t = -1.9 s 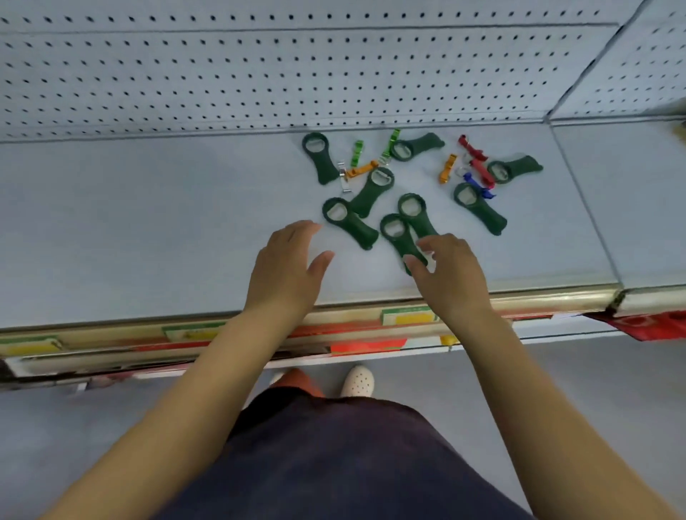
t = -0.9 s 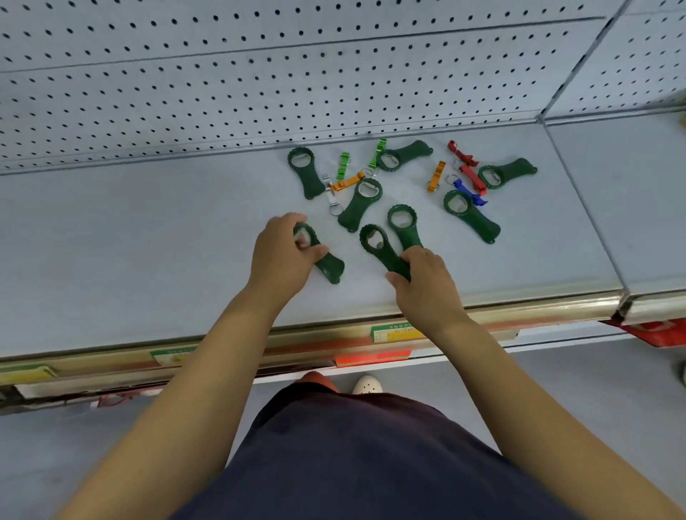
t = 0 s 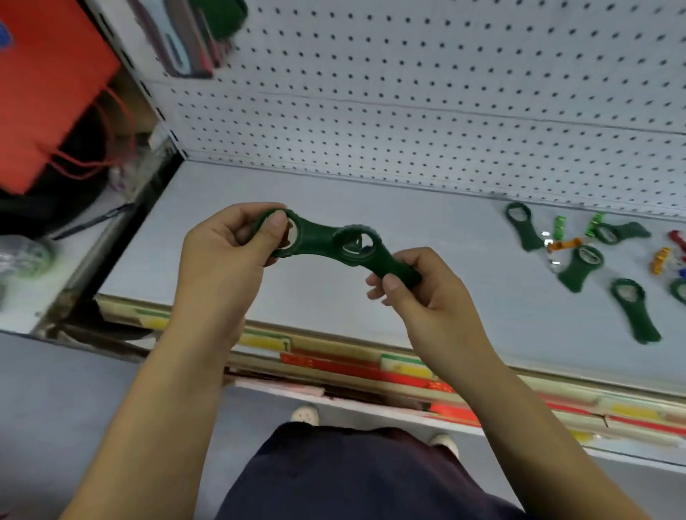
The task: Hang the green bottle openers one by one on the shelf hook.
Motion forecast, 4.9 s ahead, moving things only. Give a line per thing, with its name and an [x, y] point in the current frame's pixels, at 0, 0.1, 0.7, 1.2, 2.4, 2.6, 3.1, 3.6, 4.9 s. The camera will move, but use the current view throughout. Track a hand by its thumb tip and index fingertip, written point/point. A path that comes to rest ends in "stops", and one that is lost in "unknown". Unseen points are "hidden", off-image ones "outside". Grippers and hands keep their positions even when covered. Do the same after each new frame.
green bottle opener: [311, 238] [268, 211] [149, 108] [110, 87] outside outside outside outside hidden
green bottle opener: [377, 257] [339, 239] [96, 33] outside outside outside hidden hidden hidden
left hand: [278, 217]/[284, 208] [230, 189]/[234, 177] [95, 73]/[96, 47] [54, 48]/[48, 11] outside outside outside outside [539, 323]/[523, 287]
right hand: [388, 278]/[383, 272] [352, 264]/[345, 258] [154, 68]/[176, 113] outside/[140, 36] outside outside [50, 2]/outside [32, 15]/outside [638, 360]/[654, 338]

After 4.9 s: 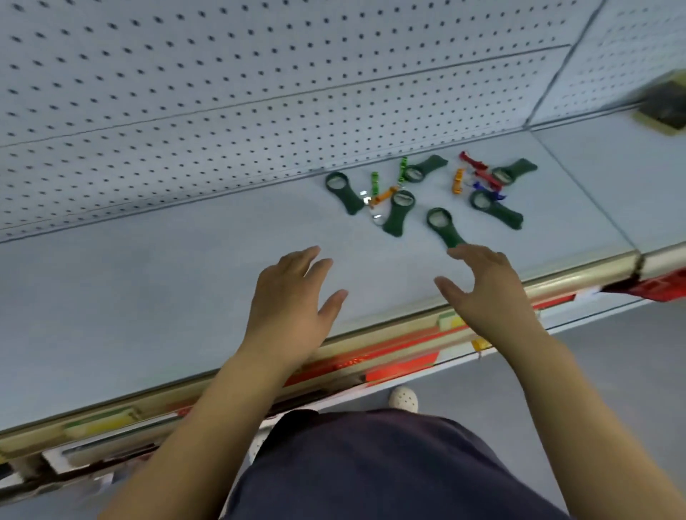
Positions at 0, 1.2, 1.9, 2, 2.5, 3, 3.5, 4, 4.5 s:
green bottle opener: [399, 212] [405, 214] [355, 217] [326, 221] [30, 266] outside outside outside outside
green bottle opener: [447, 231] [468, 223] [430, 218] [401, 220] [77, 290] outside hidden outside outside
left hand: [343, 287]/[328, 257] [405, 225]/[388, 226] [350, 240]/[351, 236] [324, 249]/[327, 246] [41, 308]/[43, 275] outside outside outside outside
right hand: [439, 281]/[449, 255] [470, 236]/[476, 228] [432, 238]/[436, 233] [406, 240]/[408, 233] [112, 283]/[122, 292] outside outside outside outside

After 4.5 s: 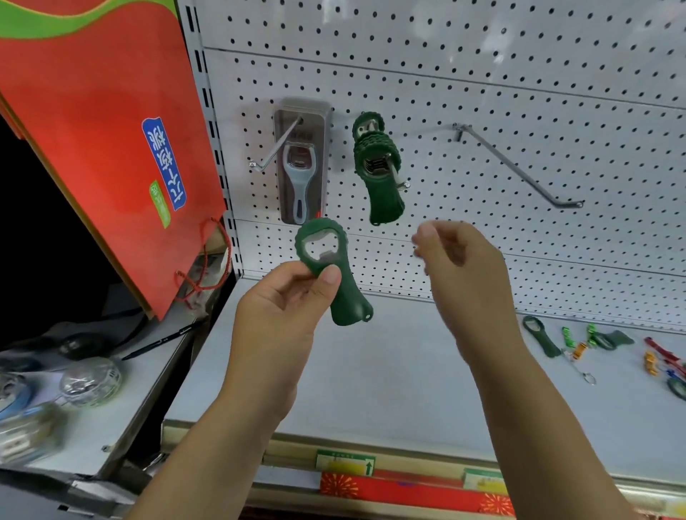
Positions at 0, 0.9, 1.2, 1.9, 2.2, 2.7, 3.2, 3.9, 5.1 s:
green bottle opener: [336, 272] [406, 210] [410, 215] [425, 251] [431, 213] [403, 203] [388, 176] hidden hidden
green bottle opener: [677, 388] [677, 388] [677, 388] [677, 388] [677, 388] [677, 388] [677, 388] [677, 388] [685, 407]
left hand: [333, 273]/[337, 267] [349, 204]/[355, 204] [365, 177]/[372, 174] [377, 220]/[383, 202] [395, 162]/[401, 153] [381, 158]/[385, 151] [377, 140]/[369, 136] [391, 309]/[383, 287] [563, 356]/[547, 339]
right hand: [426, 225]/[417, 230] [432, 239]/[427, 241] [439, 245]/[432, 242] [474, 296]/[478, 270] [517, 223]/[504, 209] [419, 228]/[413, 187] [415, 234]/[411, 185] [505, 346]/[510, 310] outside

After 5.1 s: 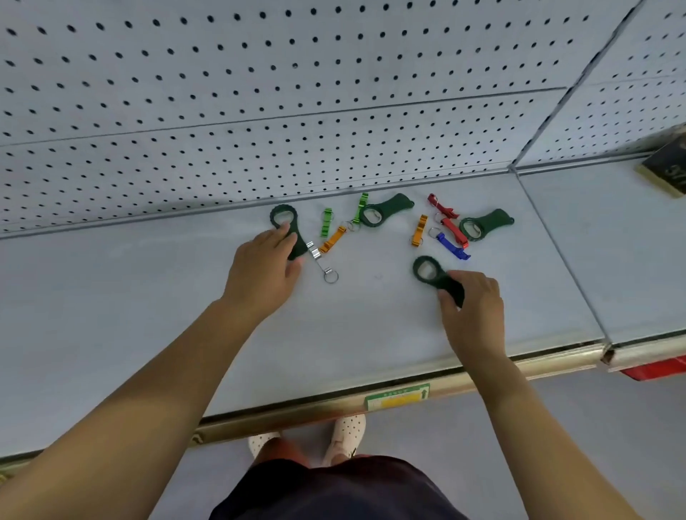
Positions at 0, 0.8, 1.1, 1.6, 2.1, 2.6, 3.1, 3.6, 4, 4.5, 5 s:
green bottle opener: [289, 231] [272, 250] [221, 273] outside hidden hidden hidden hidden hidden hidden hidden
green bottle opener: [441, 279] [421, 286] [362, 289] outside hidden hidden hidden hidden hidden hidden hidden
left hand: [295, 259]/[288, 237] [290, 270]/[281, 279] [258, 291]/[258, 290] outside outside outside unknown
right hand: [444, 294]/[447, 276] [417, 299]/[423, 302] [360, 302]/[363, 304] [35, 360]/[24, 357] unknown

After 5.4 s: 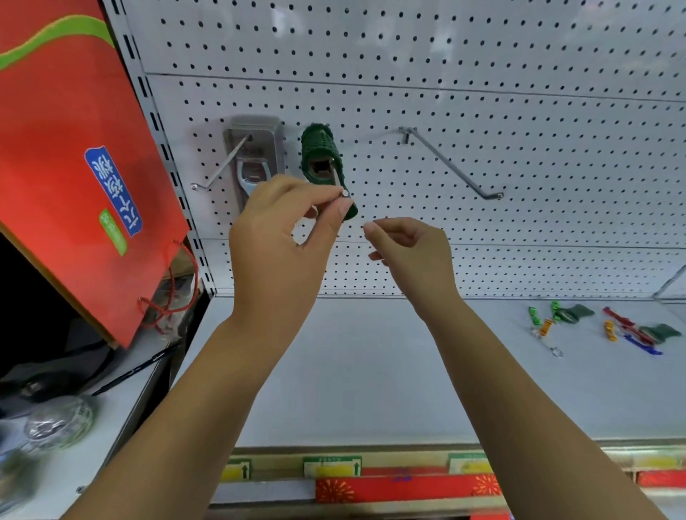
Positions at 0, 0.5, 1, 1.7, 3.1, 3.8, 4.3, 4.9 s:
green bottle opener: [573, 313] [573, 313] [573, 313] [577, 312] [590, 346] [590, 349] [455, 342] [302, 310]
green bottle opener: [658, 333] [658, 333] [658, 333] [658, 333] [653, 336] [655, 353] [533, 351] [386, 285]
left hand: [337, 199]/[334, 189] [357, 348]/[346, 314] [513, 358]/[492, 328] [557, 356]/[526, 335] [591, 327]/[594, 327] [605, 333]/[600, 328] [470, 325]/[454, 311] [290, 294]/[281, 276]
right hand: [368, 224]/[372, 226] [422, 342]/[427, 314] [573, 355]/[573, 340] [599, 316]/[589, 302] [666, 346]/[652, 327] [658, 352]/[650, 353] [532, 351]/[526, 338] [358, 302]/[383, 251]

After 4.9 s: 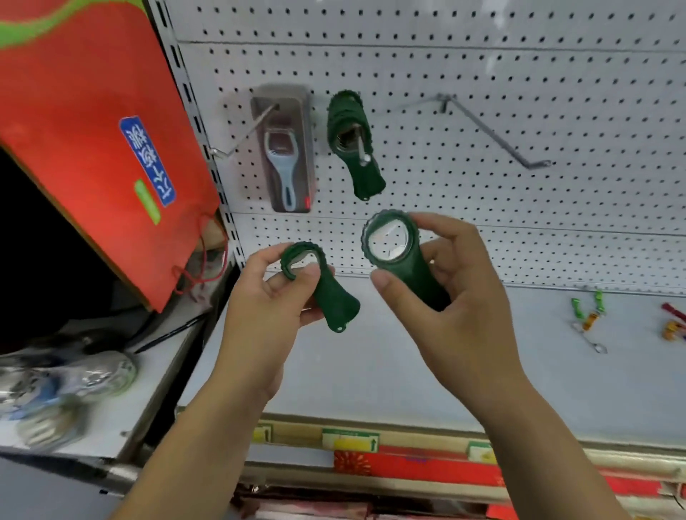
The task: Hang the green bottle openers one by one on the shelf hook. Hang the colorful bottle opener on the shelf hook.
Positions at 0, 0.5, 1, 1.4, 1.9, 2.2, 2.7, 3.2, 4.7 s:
green bottle opener: [323, 285] [296, 298] [288, 301] [377, 204] [371, 181] [363, 163] [357, 146] [355, 139] hidden
green bottle opener: [407, 262] [376, 191] [350, 176] hidden hidden hidden hidden hidden hidden
left hand: [310, 268]/[302, 250] [289, 275]/[284, 259] [262, 261]/[278, 254] [320, 177]/[337, 167] [330, 152]/[340, 156] [331, 131]/[338, 137] [331, 112]/[331, 124] [333, 109]/[327, 122] [587, 393]/[554, 369]
right hand: [376, 278]/[406, 225] [349, 204]/[376, 150] [366, 209]/[395, 149] [430, 213]/[420, 193] [365, 200]/[362, 161] [364, 191]/[359, 158] [362, 193]/[356, 156] [364, 199]/[361, 154] [605, 341]/[600, 337]

